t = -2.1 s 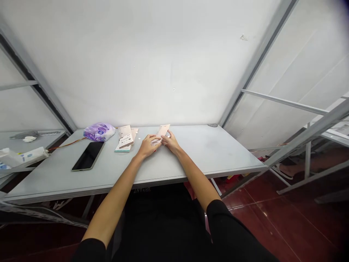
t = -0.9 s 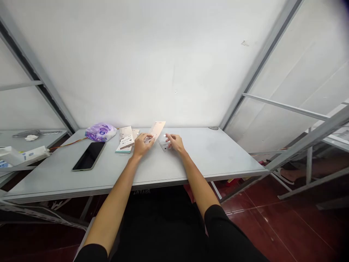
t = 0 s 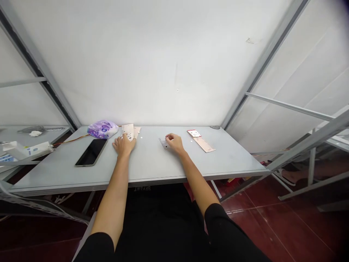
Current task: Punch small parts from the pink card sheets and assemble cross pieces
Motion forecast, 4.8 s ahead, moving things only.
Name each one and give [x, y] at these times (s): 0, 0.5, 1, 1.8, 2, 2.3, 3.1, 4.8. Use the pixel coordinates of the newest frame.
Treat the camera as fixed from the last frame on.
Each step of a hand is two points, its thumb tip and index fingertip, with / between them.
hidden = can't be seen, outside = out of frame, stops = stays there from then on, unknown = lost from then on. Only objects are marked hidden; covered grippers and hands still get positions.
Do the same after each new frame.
pink card package with white label: [128, 133] [133, 134] [163, 134] [163, 135] [159, 134] [146, 131] [156, 129] [198, 139]
pink card package with teal-edged label: [130, 140] [130, 140] [130, 140] [130, 140] [130, 140] [130, 140] [130, 140] [143, 134]
clear sleeve with small metal parts: [164, 143] [158, 140] hidden hidden hidden [157, 139] hidden hidden
left hand: [135, 139]/[127, 135] [131, 136]/[129, 134] [151, 138]/[155, 133] [159, 143]/[158, 134] [154, 139]/[153, 131] [147, 135]/[144, 130] [152, 138]/[150, 132] [143, 136]/[145, 135]
right hand: [166, 139]/[165, 138] [161, 140]/[159, 137] [164, 134]/[169, 128] [166, 137]/[171, 132] [173, 135]/[176, 130] [170, 136]/[171, 131] [164, 132]/[162, 137] [169, 133]/[169, 134]

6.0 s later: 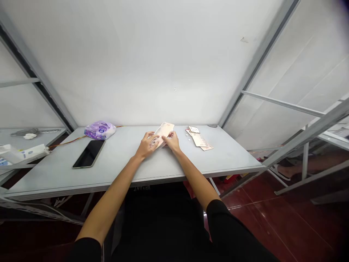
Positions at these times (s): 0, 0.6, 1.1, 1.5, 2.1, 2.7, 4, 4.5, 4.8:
pink card package with teal-edged label: [161, 135] [145, 131] [159, 133] [191, 129] [200, 136] [200, 136] [200, 137] [181, 132] [180, 132]
left hand: [157, 141]/[159, 137] [146, 136]/[145, 133] [154, 141]/[154, 136] [152, 137]/[152, 132] [156, 149]/[148, 138] [151, 140]/[146, 138] [146, 143]/[141, 143] stops
right hand: [163, 137]/[169, 134] [166, 135]/[162, 135] [163, 132]/[162, 136] [187, 130]/[184, 128] [159, 147]/[166, 135] [179, 130]/[183, 127] [193, 133]/[194, 130] [184, 131]/[184, 130] [181, 132]/[183, 132]

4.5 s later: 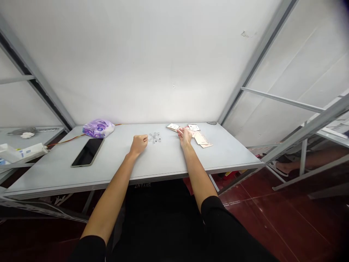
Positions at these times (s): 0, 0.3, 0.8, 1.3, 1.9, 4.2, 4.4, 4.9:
pink card package with white label: [198, 136] [198, 136] [198, 136] [198, 136] [198, 136] [199, 134] [197, 133] [157, 133]
pink card package with teal-edged label: [180, 130] [179, 130] [172, 124] [157, 134] [142, 129] [125, 136] stops
clear sleeve with small metal parts: [155, 137] [155, 137] [155, 137] [164, 131] hidden hidden hidden hidden
left hand: [145, 141]/[141, 141] [146, 141]/[141, 141] [143, 136]/[137, 140] [158, 139]/[156, 131] [146, 135]/[144, 129] [133, 139]/[135, 134] [137, 136]/[139, 132] [154, 141]/[153, 132]
right hand: [183, 129]/[183, 128] [180, 130]/[182, 129] [179, 124]/[180, 126] [162, 133]/[167, 133] [161, 135]/[163, 131] [195, 127]/[194, 125] [191, 127]/[193, 125] [158, 134]/[156, 133]

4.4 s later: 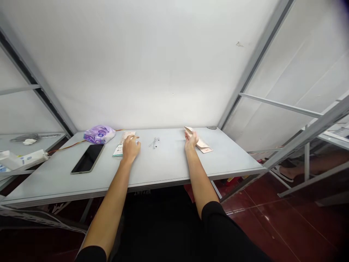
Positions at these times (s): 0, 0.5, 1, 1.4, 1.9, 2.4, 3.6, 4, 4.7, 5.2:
pink card package with white label: [197, 138] [157, 140] [144, 136] [144, 136] [144, 136] [145, 136] [147, 136] [153, 138] [139, 134] [130, 139]
left hand: [138, 142]/[139, 138] [154, 147]/[153, 138] [142, 138]/[143, 135] [142, 138]/[143, 135] [142, 139]/[143, 136] [142, 139]/[143, 136] [143, 139]/[143, 137] [147, 141]/[148, 139] [139, 140]/[139, 136] [134, 145]/[132, 142]
right hand: [191, 132]/[193, 130] [158, 140]/[156, 139] [159, 146]/[158, 144] [158, 147]/[157, 145] [159, 148]/[157, 147] [159, 146]/[158, 146] [162, 139]/[161, 141] [160, 138]/[159, 138] [178, 132]/[181, 128] [192, 134]/[194, 133]

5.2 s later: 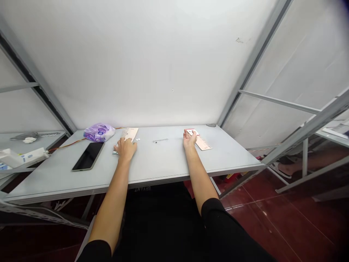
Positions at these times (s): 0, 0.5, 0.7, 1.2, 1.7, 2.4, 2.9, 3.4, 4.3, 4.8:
pink card package with red-edged label: [199, 140] [200, 141] [201, 141] [205, 142] [195, 138] [185, 135] [161, 136] [152, 135] [154, 137] [154, 139]
left hand: [134, 143]/[132, 140] [135, 143]/[130, 139] [134, 143]/[130, 139] [134, 140]/[132, 135] [135, 139]/[134, 135] [136, 139]/[137, 136] [154, 142]/[153, 136] [149, 139]/[149, 137] [149, 139]/[150, 139] [150, 139]/[151, 139]
right hand: [192, 131]/[194, 131] [192, 132]/[195, 132] [192, 133]/[196, 132] [193, 133]/[198, 132] [185, 132]/[187, 130] [180, 132]/[181, 133] [160, 136]/[161, 137] [161, 137]/[162, 136] [167, 132]/[164, 133] [161, 136]/[159, 137]

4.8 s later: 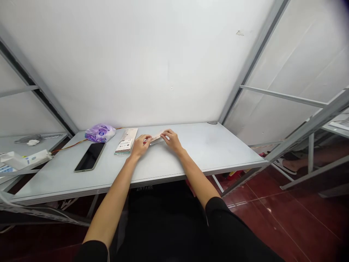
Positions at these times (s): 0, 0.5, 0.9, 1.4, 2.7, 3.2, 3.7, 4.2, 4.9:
pink card package with red-edged label: [154, 138] [146, 131] [131, 136] [129, 140] [139, 133] [160, 135] [154, 132] [150, 129] [195, 132]
clear sleeve with small metal parts: hidden hidden hidden hidden hidden hidden [166, 132] [159, 140] [156, 143]
left hand: [150, 139]/[152, 138] [142, 135]/[142, 134] [137, 141]/[135, 139] [162, 153]/[158, 142] [141, 139]/[132, 137] [159, 145]/[152, 142] [154, 142]/[146, 141] [150, 140]/[142, 143] [141, 140]/[140, 144]
right hand: [161, 135]/[160, 136] [167, 131]/[165, 133] [164, 139]/[163, 138] [158, 144]/[161, 137] [161, 138]/[164, 140] [161, 135]/[166, 131] [170, 132]/[171, 128] [165, 135]/[165, 138] [190, 130]/[189, 130]

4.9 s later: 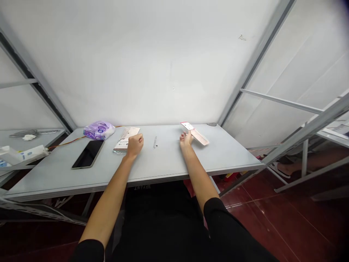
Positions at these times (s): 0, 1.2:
pink card package with red-edged label: [195, 133] [200, 140]
pink card package with white label: [126, 138] [150, 136]
right hand: [189, 131]/[188, 131] [157, 136]/[160, 128]

